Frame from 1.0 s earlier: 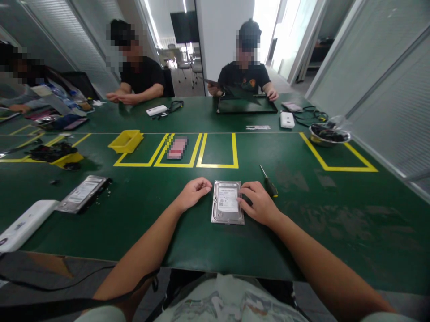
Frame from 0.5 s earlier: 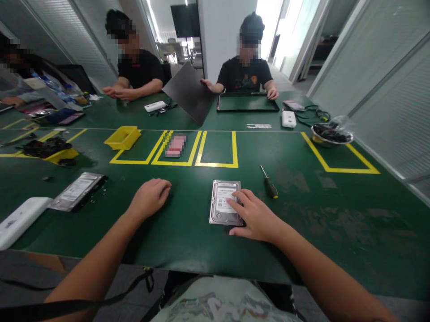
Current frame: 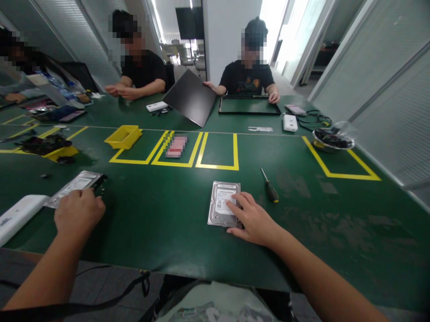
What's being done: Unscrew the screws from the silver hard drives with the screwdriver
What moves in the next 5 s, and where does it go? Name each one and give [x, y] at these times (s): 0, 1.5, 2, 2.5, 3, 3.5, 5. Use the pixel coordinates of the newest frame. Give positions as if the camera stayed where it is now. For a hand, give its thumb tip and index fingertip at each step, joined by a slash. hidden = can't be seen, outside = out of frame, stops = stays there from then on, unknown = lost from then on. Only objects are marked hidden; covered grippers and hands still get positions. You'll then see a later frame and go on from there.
left hand: [103, 196]/[89, 196] [98, 204]/[90, 204] [95, 202]/[91, 204] [98, 197]/[92, 200] [104, 190]/[102, 196] [174, 181]/[175, 181] [229, 191]/[232, 188]

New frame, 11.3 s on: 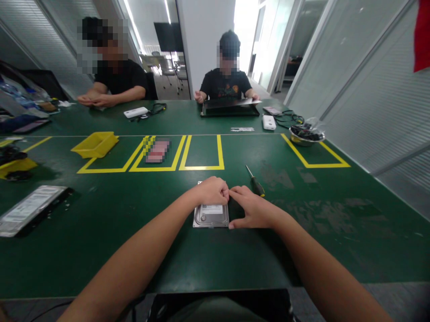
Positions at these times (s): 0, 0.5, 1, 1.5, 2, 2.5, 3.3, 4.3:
black and yellow screwdriver: [257, 185] [257, 185] [257, 185] [253, 183] [249, 181] [250, 183] [252, 171] [219, 166]
left hand: [224, 200]/[225, 204] [224, 201]/[226, 202] [224, 202]/[227, 201] [223, 215]/[225, 202] [223, 205]/[219, 207] [221, 205]/[219, 206] [223, 205]/[220, 207] [224, 212]/[224, 205]
right hand: [231, 228]/[225, 195] [231, 228]/[224, 197] [244, 194]/[235, 190] [253, 188]/[252, 184] [254, 189]/[254, 183] [254, 189]/[255, 185] [261, 167]/[263, 165] [232, 164]/[233, 159]

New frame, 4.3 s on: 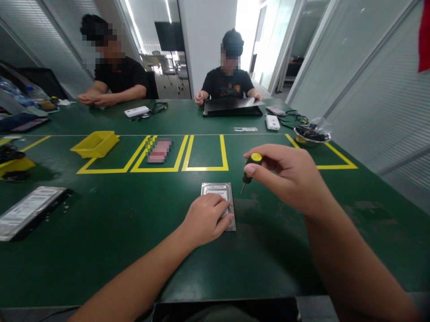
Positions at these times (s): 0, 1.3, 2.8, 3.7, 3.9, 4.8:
black and yellow screwdriver: [249, 173] [237, 178] [233, 179] [230, 181] [228, 183] [227, 186]
right hand: [245, 167]/[245, 161] [228, 177]/[230, 175] [230, 177]/[231, 174] [234, 184]/[234, 177] [235, 186]/[232, 178] [243, 186]/[230, 183]

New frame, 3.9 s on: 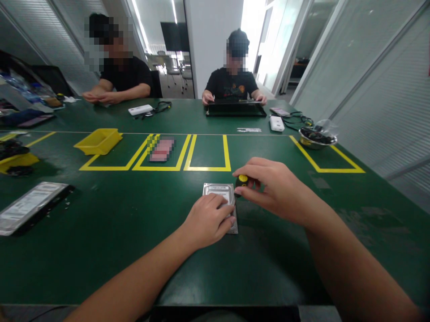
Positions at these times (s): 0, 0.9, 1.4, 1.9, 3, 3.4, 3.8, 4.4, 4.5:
right hand: [238, 188]/[235, 179] [248, 188]/[234, 185] [240, 185]/[233, 187] [246, 183]/[235, 183] [251, 183]/[235, 185] [246, 184]/[241, 189] [247, 187]/[237, 186] [242, 185]/[239, 180] [242, 185]/[240, 180]

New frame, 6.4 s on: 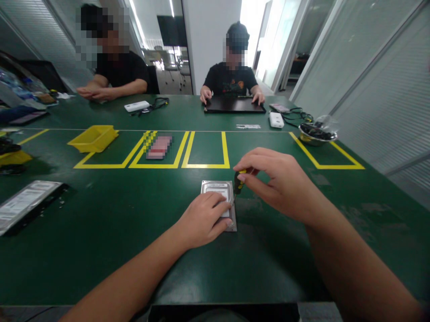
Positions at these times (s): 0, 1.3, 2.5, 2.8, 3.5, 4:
right hand: [243, 175]/[236, 175] [240, 176]/[235, 177] [246, 176]/[235, 178] [241, 178]/[237, 179] [239, 179]/[236, 177] [250, 179]/[235, 178]

